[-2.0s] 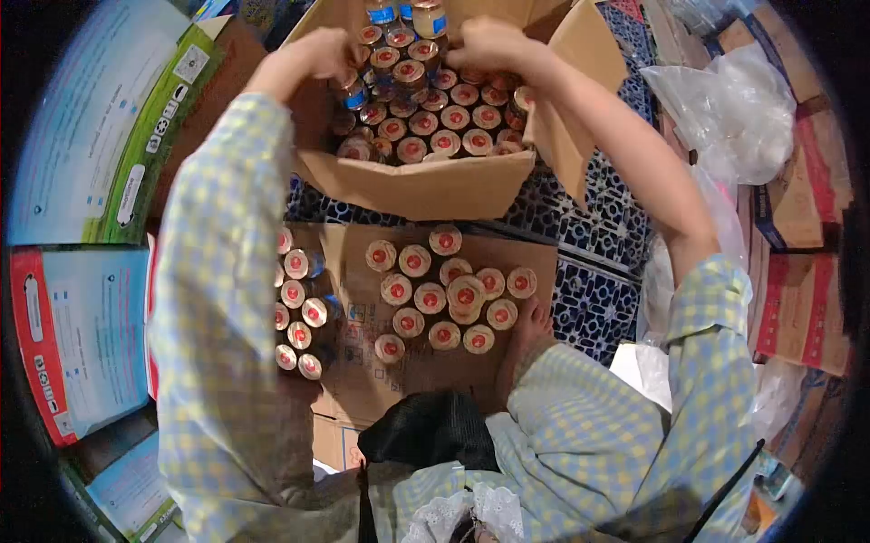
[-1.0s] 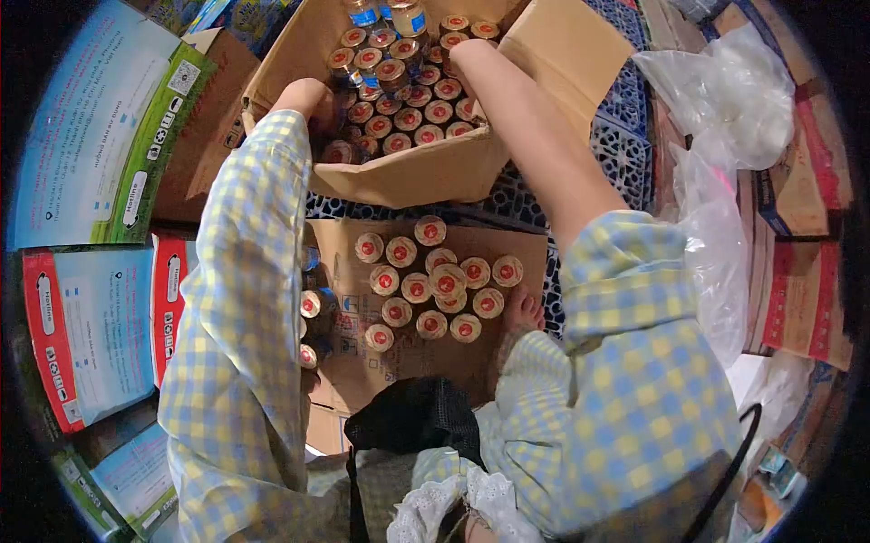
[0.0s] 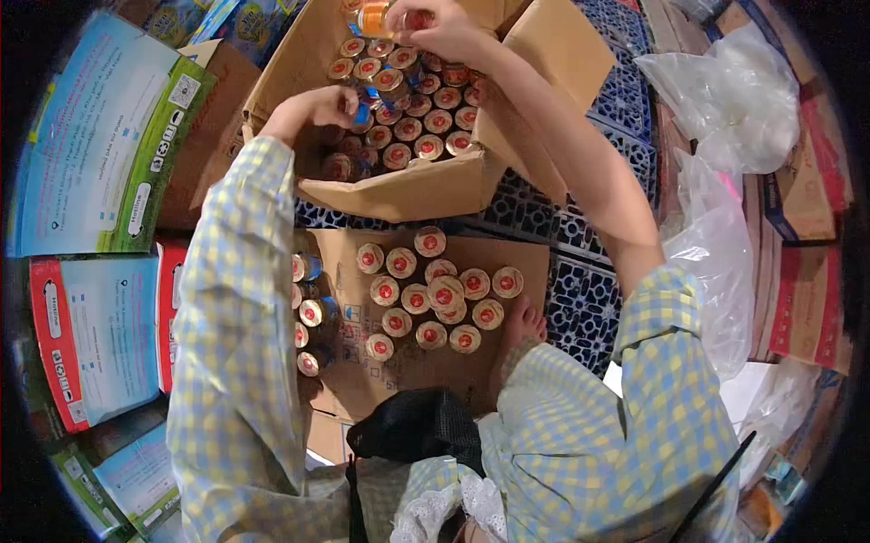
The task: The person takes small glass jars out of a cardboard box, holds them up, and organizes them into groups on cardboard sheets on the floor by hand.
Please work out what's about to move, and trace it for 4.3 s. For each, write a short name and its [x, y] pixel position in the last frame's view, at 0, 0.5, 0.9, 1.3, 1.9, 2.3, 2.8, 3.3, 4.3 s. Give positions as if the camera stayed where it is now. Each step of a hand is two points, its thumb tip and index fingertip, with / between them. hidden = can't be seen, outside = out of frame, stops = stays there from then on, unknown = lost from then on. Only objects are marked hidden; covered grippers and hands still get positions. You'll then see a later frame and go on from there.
blue-label glass jar: [356, 115] [245, 227] [213, 310] [262, 324] [267, 320] [264, 319] stops
orange-label glass jar: [385, 19] [451, 74] [378, 260] [370, 292] [377, 269] [389, 273] stops
blue-label glass jar: hidden hidden hidden hidden hidden hidden hidden [352, 163] [313, 113]
left hand: [343, 128]/[348, 119] [227, 278]/[213, 274] [208, 362]/[199, 346] [258, 336]/[265, 322] [271, 345]/[263, 317] [271, 341]/[259, 311] [282, 108]/[283, 84] [353, 186]/[369, 180] [293, 115]/[321, 89]
right hand: [394, 37]/[395, 29] [500, 51]/[459, 74] [393, 230]/[389, 244] [371, 304]/[372, 260] [383, 287]/[362, 253] [389, 291]/[372, 253] [296, 143]/[309, 125] [457, 88]/[469, 77] [404, 52]/[405, 39]

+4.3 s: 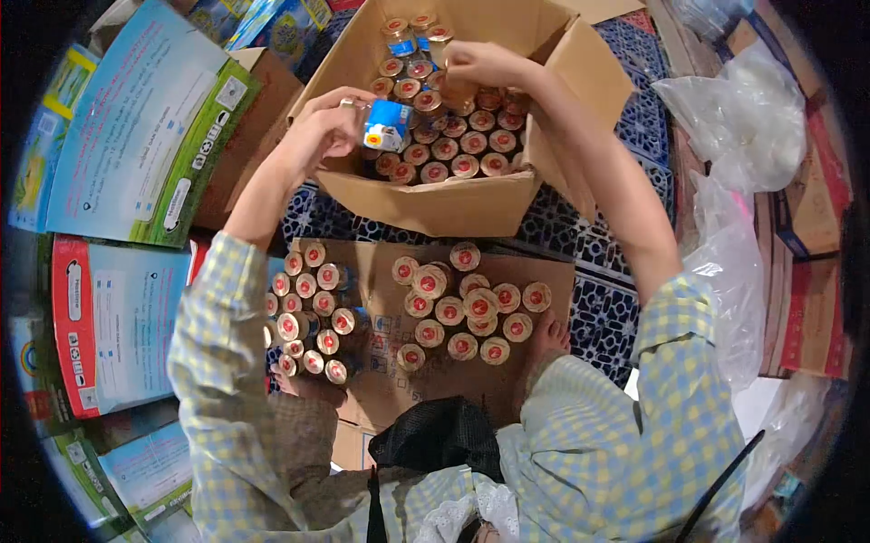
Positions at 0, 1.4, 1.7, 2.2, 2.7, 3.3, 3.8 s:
blue-label glass jar: [379, 125] [273, 340] [272, 308] [300, 308] [307, 312] [306, 306] [298, 309]
orange-label glass jar: [459, 87] [409, 297] [420, 305] [428, 322] [448, 328] [442, 325] [440, 325]
left hand: [352, 126]/[376, 105] [250, 339]/[269, 324] [275, 313]/[269, 280] [310, 309]/[305, 291] [312, 316]/[310, 288] [316, 326]/[311, 291] [300, 153]/[301, 128]
right hand: [448, 76]/[447, 63] [458, 333]/[424, 283] [470, 333]/[432, 294] [466, 338]/[427, 317] [462, 343]/[424, 314] [458, 340]/[426, 322] [417, 300]/[401, 267]

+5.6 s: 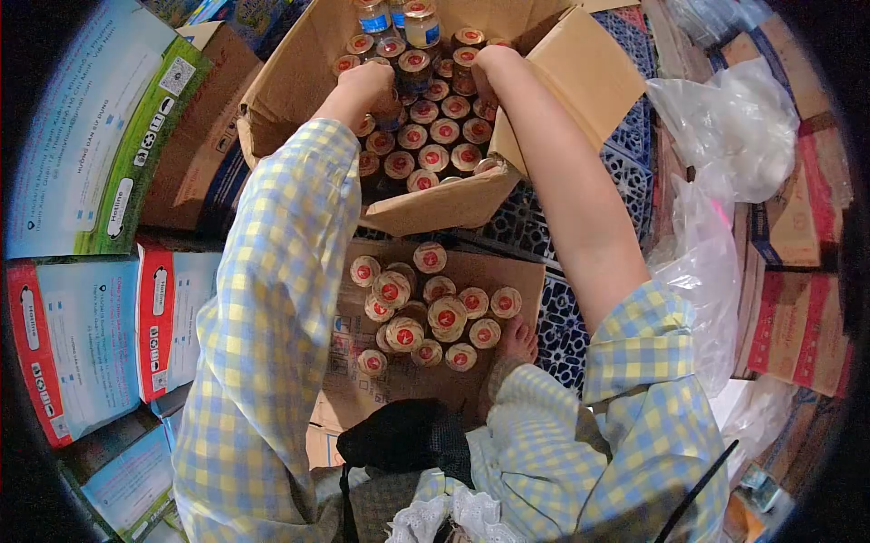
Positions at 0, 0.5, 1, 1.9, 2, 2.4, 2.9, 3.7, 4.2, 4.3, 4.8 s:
blue-label glass jar: [385, 100] [385, 101] [385, 102] [401, 87] [397, 86] [395, 73] [220, 160] [214, 343] [200, 322] [209, 312] [227, 281]
orange-label glass jar: hidden [484, 99] [484, 98] [480, 99] [481, 98] [466, 94] [426, 59] [377, 353] [379, 354] [386, 341] [415, 307]
left hand: [383, 102]/[381, 87] [380, 100]/[380, 89] [382, 99]/[382, 87] [381, 83]/[388, 76] [376, 84]/[386, 77] [363, 77]/[378, 58] [168, 232]/[199, 160] [189, 410]/[193, 362] [177, 342]/[175, 321] [185, 323]/[185, 307] [217, 289]/[214, 273]
right hand: [480, 93]/[482, 89] [477, 89]/[476, 89] [467, 86]/[472, 81] [469, 91]/[475, 74] [468, 91]/[476, 76] [455, 84]/[470, 77] [468, 12]/[438, 31] [439, 377]/[402, 340] [425, 367]/[397, 336] [422, 357]/[396, 326] [436, 315]/[419, 284]

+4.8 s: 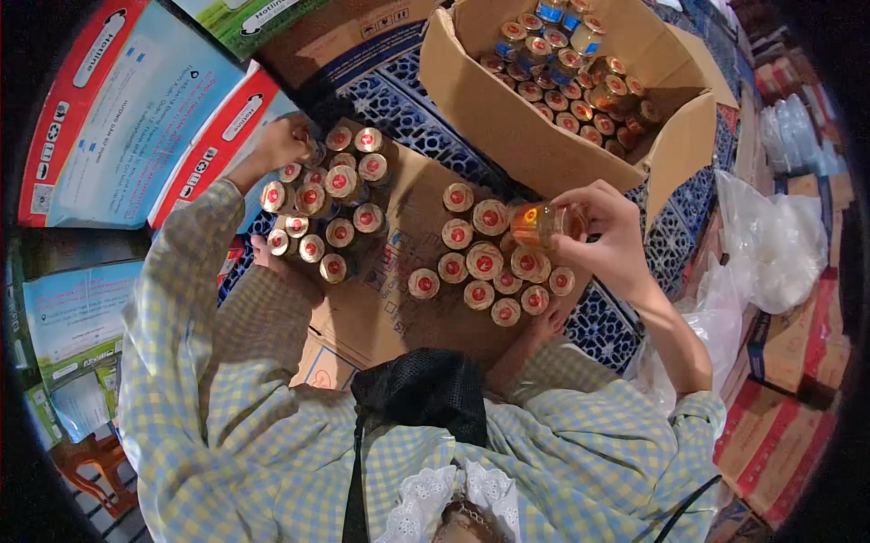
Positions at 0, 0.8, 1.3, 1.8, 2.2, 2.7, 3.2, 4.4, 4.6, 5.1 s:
orange-label glass jar: [546, 225] [558, 244] [550, 220] [528, 218] stops
blue-label glass jar: hidden hidden hidden hidden hidden hidden hidden [536, 66] [526, 71] [549, 51]
orange-label glass jar: hidden hidden hidden hidden hidden hidden hidden [607, 97] [614, 106] [617, 63]
left hand: [300, 148]/[304, 133] [303, 150]/[303, 138] [304, 146]/[307, 125] [305, 159]/[300, 142] [308, 157]/[297, 144] [298, 166]/[300, 148] [304, 175]/[301, 153] [539, 60]/[553, 38] [531, 67]/[551, 45] [525, 40]/[558, 37]
right hand: [561, 239]/[559, 208] [567, 249]/[570, 221] [550, 234]/[553, 204] [528, 231]/[527, 199] [519, 229]/[521, 195] [522, 231]/[527, 197] [532, 229]/[538, 195] [606, 106]/[607, 96] [609, 109]/[615, 101] [614, 57]/[624, 49]

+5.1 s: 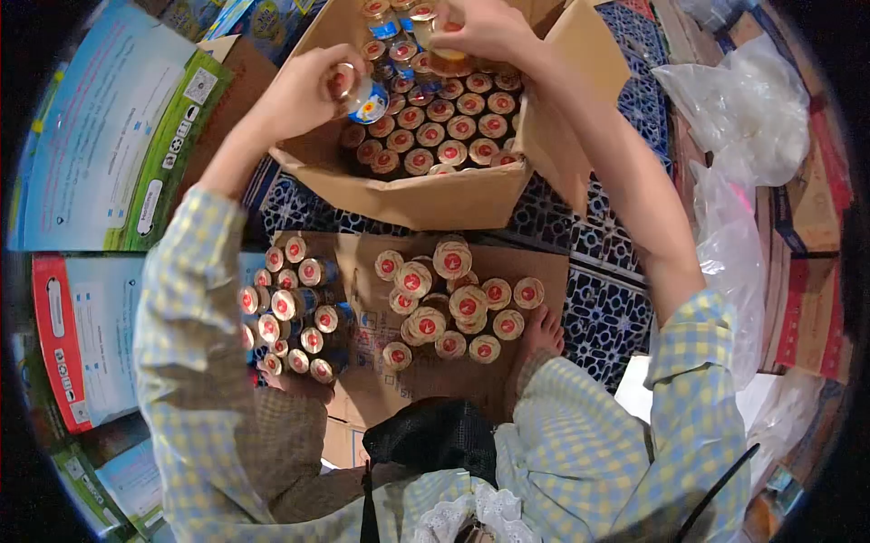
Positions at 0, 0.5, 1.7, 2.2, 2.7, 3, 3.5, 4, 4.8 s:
blue-label glass jar: [359, 95] [264, 339] [257, 341] [211, 346] [259, 368] [267, 368] [258, 368] [256, 372] [238, 382]
orange-label glass jar: [450, 43] [397, 274] [432, 336] [446, 328] [450, 339] [445, 346] [449, 354] [475, 361] [480, 367]
left hand: [331, 103]/[355, 76] [251, 371]/[218, 305] [250, 363]/[225, 316] [211, 347]/[194, 330] [252, 372]/[231, 371] [261, 373]/[242, 366] [263, 375]/[240, 349] [249, 371]/[234, 359] [215, 332]/[205, 330]
right hand: [439, 41]/[450, 21] [418, 233]/[404, 218] [459, 343]/[455, 348] [470, 325]/[447, 328] [470, 350]/[441, 330] [460, 363]/[432, 337] [465, 371]/[431, 346] [488, 380]/[455, 357] [482, 393]/[465, 356]

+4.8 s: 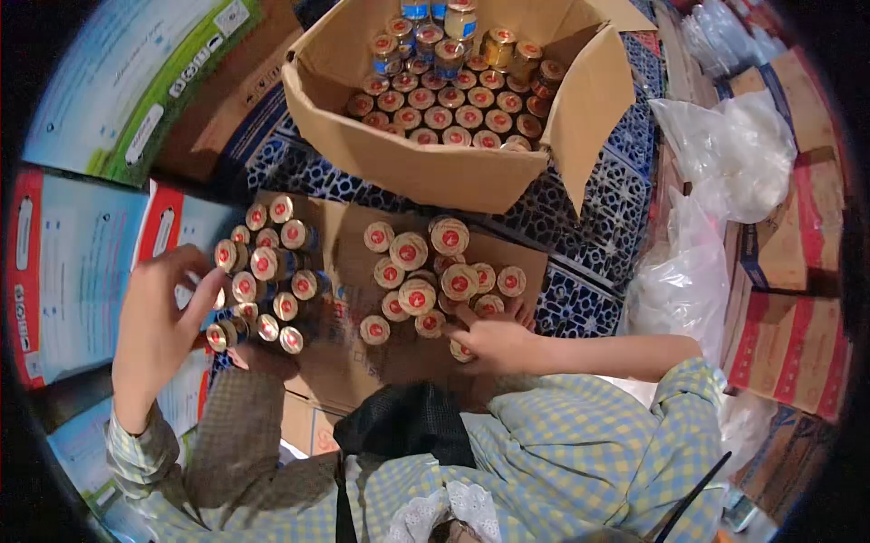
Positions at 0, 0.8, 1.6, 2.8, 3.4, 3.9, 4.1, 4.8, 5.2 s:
blue-label glass jar: hidden [389, 61] [393, 64] [417, 36] [412, 39] [419, 43] [422, 42] [303, 183] [294, 222]
blue-label glass jar: [461, 19] [463, 16] [456, 20] [464, 39] [455, 58] [459, 55] [473, 46] [421, 143] [406, 182]
left hand: [208, 272]/[195, 270] [385, 64]/[389, 39] [386, 62]/[376, 53] [394, 27]/[407, 17] [394, 25]/[407, 19] [402, 27]/[410, 21] [402, 29]/[411, 22] [253, 207]/[266, 159] [255, 252]/[261, 196]
right hand: [464, 372]/[449, 334] [470, 28]/[474, 1] [469, 42]/[445, 3] [457, 27]/[471, 19] [454, 29]/[460, 42] [462, 24]/[475, 32] [483, 17]/[495, 26] [462, 85]/[445, 122] [435, 140]/[422, 164]

